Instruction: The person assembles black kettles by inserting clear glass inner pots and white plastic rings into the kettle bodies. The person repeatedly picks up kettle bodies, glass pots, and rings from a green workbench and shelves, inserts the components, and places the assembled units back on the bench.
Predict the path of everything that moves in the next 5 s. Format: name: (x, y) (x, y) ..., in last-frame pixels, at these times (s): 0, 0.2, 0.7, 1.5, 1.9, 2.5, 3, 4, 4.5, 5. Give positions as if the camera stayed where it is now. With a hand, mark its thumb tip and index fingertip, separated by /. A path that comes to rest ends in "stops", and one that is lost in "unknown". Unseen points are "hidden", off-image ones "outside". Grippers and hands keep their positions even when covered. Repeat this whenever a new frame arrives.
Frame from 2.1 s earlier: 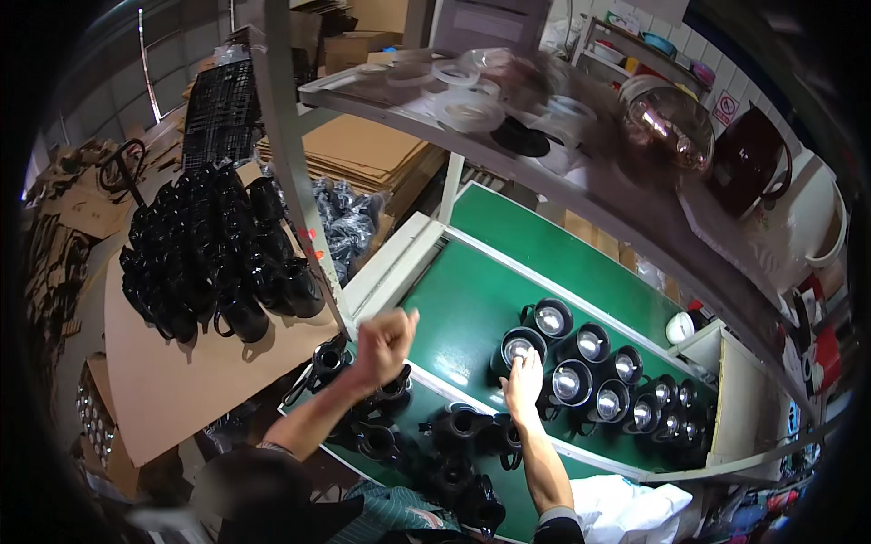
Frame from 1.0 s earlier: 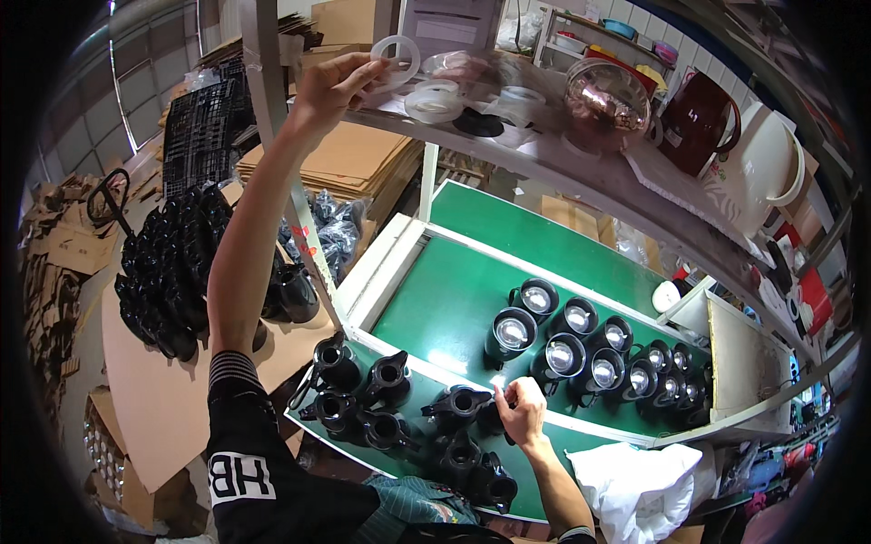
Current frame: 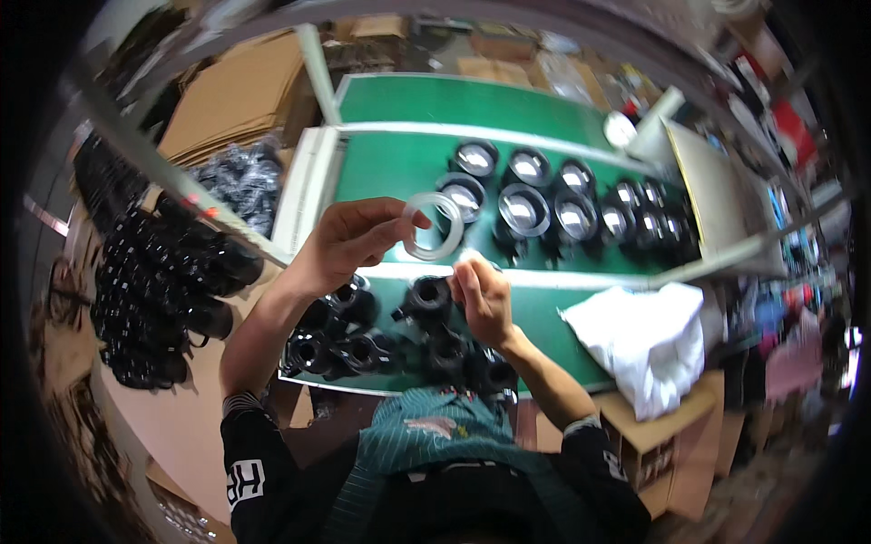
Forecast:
white plastic ring: (431, 226) (499, 282) (601, 396) (651, 393) (656, 390) (641, 402) (601, 368) (606, 384) (591, 380) hidden
silvery glass inner pot: hidden hidden (681, 475) (633, 469) (660, 480) (645, 417) (622, 388) (626, 389) (619, 391) (607, 375)
black kettle body: (490, 370) (490, 370) (490, 370) (490, 370) (490, 370) (490, 370) (490, 370) (496, 366) (509, 373) (607, 375)
left hand: (406, 223)/(420, 229) (481, 277)/(486, 274) (587, 400)/(602, 396) (638, 405)/(654, 402) (641, 403)/(659, 397) (626, 424)/(646, 406) (588, 396)/(603, 368) (478, 393)/(512, 360) (495, 390)/(518, 349) (562, 409)/(601, 325)
right hand: (461, 266)/(456, 283) (523, 289)/(507, 288) (611, 398)/(589, 402) (623, 471)/(633, 472) (653, 482)/(666, 489) (639, 438)/(621, 407) (618, 422)/(632, 375) (637, 398)/(610, 372) (622, 399)/(601, 377) (607, 389)/(576, 367)

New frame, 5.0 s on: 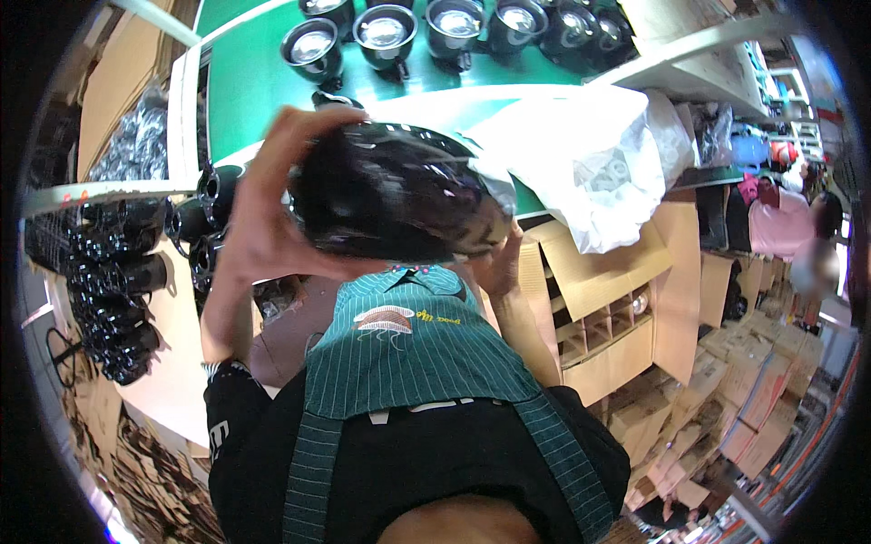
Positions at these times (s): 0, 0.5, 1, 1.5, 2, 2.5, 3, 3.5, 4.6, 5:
silvery glass inner pot: (493, 197) (415, 196) (380, 174) (262, 134) (257, 114) (239, 55) (268, 23) stops
black kettle body: (395, 192) (286, 203) (187, 178) (269, 135) (265, 114) (214, 88) (274, 26) (281, 27) stops
left hand: (372, 257)/(365, 115) (306, 261)/(299, 147) (211, 229)/(194, 127) (210, 188)/(180, 94) (207, 161)/(168, 88) (189, 126)/(211, 111) (219, 188)/(220, 177) (207, 166)/(207, 156) unknown
right hand: (515, 218)/(472, 194) (421, 233)/(401, 213) (380, 204)/(360, 190) (370, 144)/(355, 132) (360, 118)/(349, 112) (244, 102)/(238, 77) (276, 39)/(278, 36) (267, 54)/(262, 41) (321, 86)/(322, 108) (351, 97)/(345, 112)

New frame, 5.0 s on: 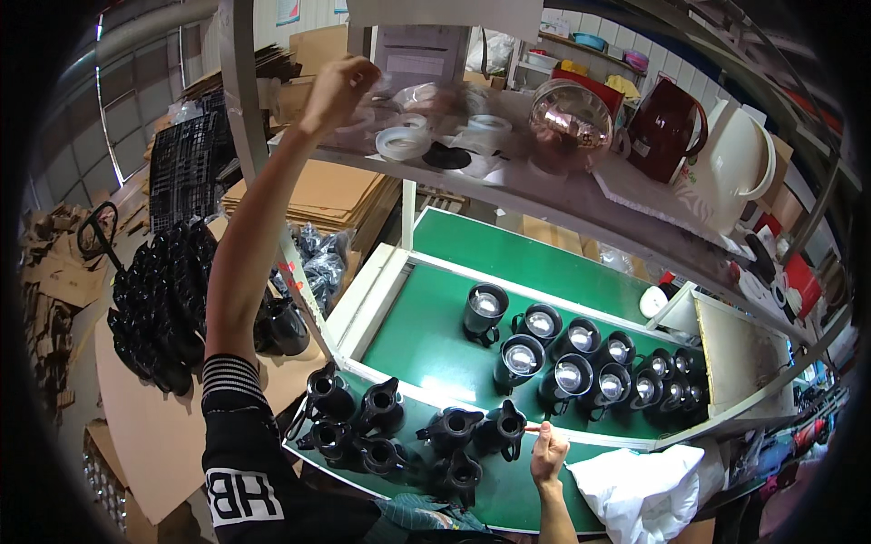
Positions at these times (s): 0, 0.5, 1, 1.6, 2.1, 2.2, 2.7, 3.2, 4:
thin white plastic ring: (377, 82) (435, 213) (441, 235) (445, 97) (488, 126) hidden hidden hidden (548, 196)
left hand: (375, 76)/(376, 73) (398, 187)/(418, 189) (396, 218)/(410, 213) (461, 100)/(464, 93) (492, 132)/(493, 120) (485, 137)/(485, 125) (493, 111)/(495, 104) (531, 165)/(544, 158) (545, 170)/(543, 191)
right hand: (545, 425)/(528, 429) (518, 414)/(500, 422) (514, 419)/(494, 425) (525, 429)/(506, 434) (517, 429)/(499, 436) (513, 427)/(497, 434) (503, 429)/(490, 435) (484, 430)/(472, 434) (486, 436)/(474, 442)

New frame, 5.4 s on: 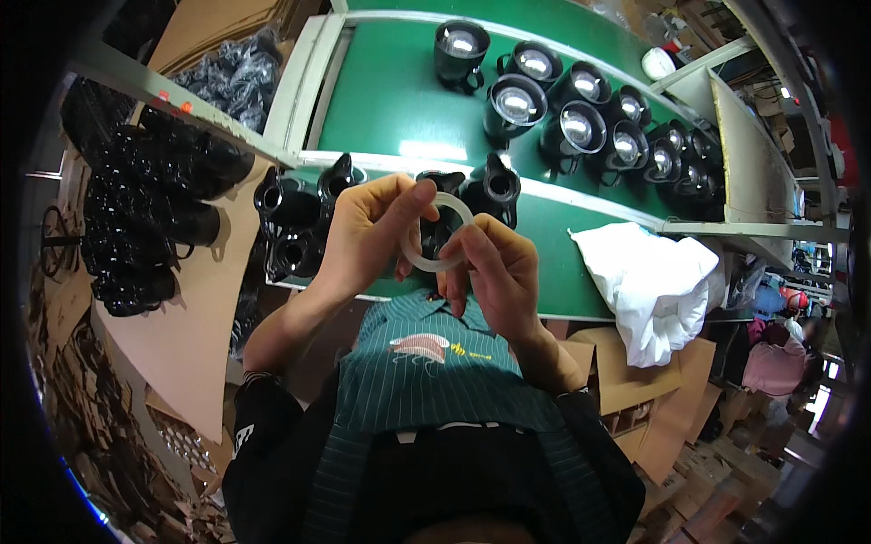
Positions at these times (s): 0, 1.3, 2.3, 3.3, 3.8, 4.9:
thin white plastic ring: (435, 231) (446, 246) hidden hidden hidden hidden
left hand: (420, 174)/(426, 218) (420, 207)/(425, 242) unknown
right hand: (478, 233)/(446, 258) (493, 236)/(457, 263) (504, 217)/(477, 232) (488, 215)/(468, 230) (482, 216)/(463, 231) (477, 215)/(458, 230)

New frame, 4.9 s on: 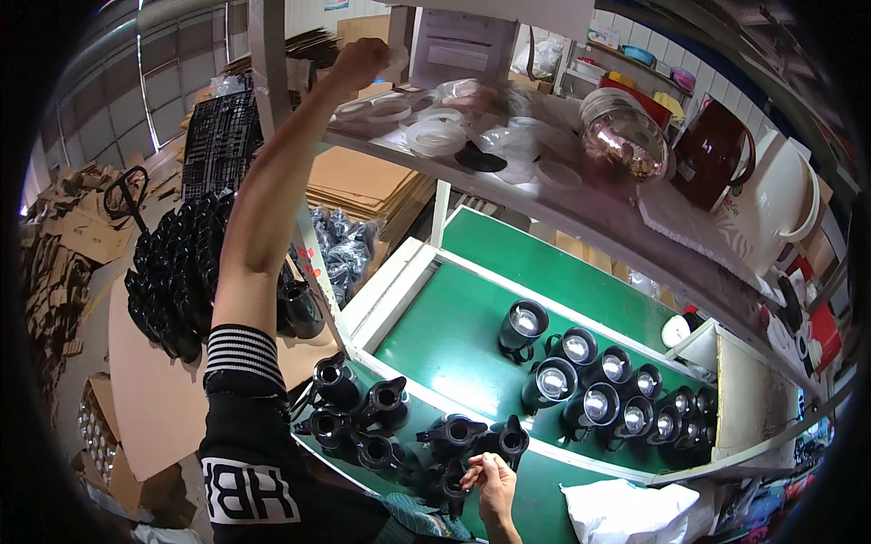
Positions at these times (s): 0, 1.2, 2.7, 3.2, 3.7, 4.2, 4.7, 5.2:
white plastic ring: (393, 61) (387, 74) (527, 491) outside outside outside outside outside
left hand: (390, 57)/(386, 59) (384, 60)/(384, 45) (509, 482)/(517, 480) outside outside outside outside outside
right hand: (488, 455)/(471, 462) (493, 452)/(471, 458) (542, 500)/(539, 491) outside outside outside outside outside

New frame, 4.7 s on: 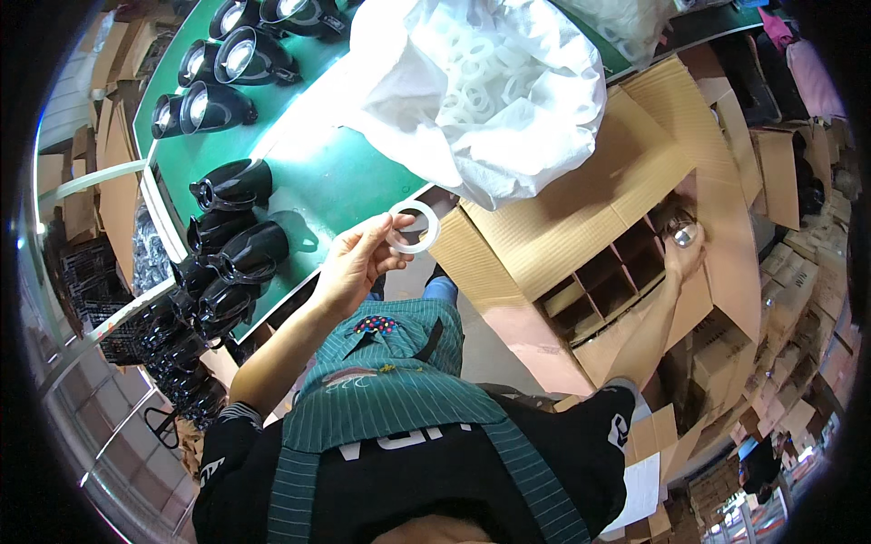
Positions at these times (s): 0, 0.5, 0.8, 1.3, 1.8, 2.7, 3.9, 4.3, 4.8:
white plastic ring: (411, 227) (394, 269) (305, 298) (205, 308) (163, 292) (135, 311) hidden hidden hidden
silvery glass inner pot: (682, 230) (421, 311) (304, 328) (178, 329) (137, 313) (128, 312) (156, 314) (166, 321) (161, 326)
left hand: (383, 218)/(411, 225) (348, 254)/(381, 235) (281, 291)/(286, 271) (192, 298)/(192, 286) (153, 290)/(161, 282) (154, 332)/(116, 289) unknown
right hand: (673, 236)/(704, 225) (517, 301)/(526, 239) (449, 285)/(423, 240) (313, 290)/(320, 235) (224, 278)/(237, 238) (187, 259)/(202, 239) (209, 264)/(219, 240) (219, 275)/(225, 249) (210, 281)/(219, 247)

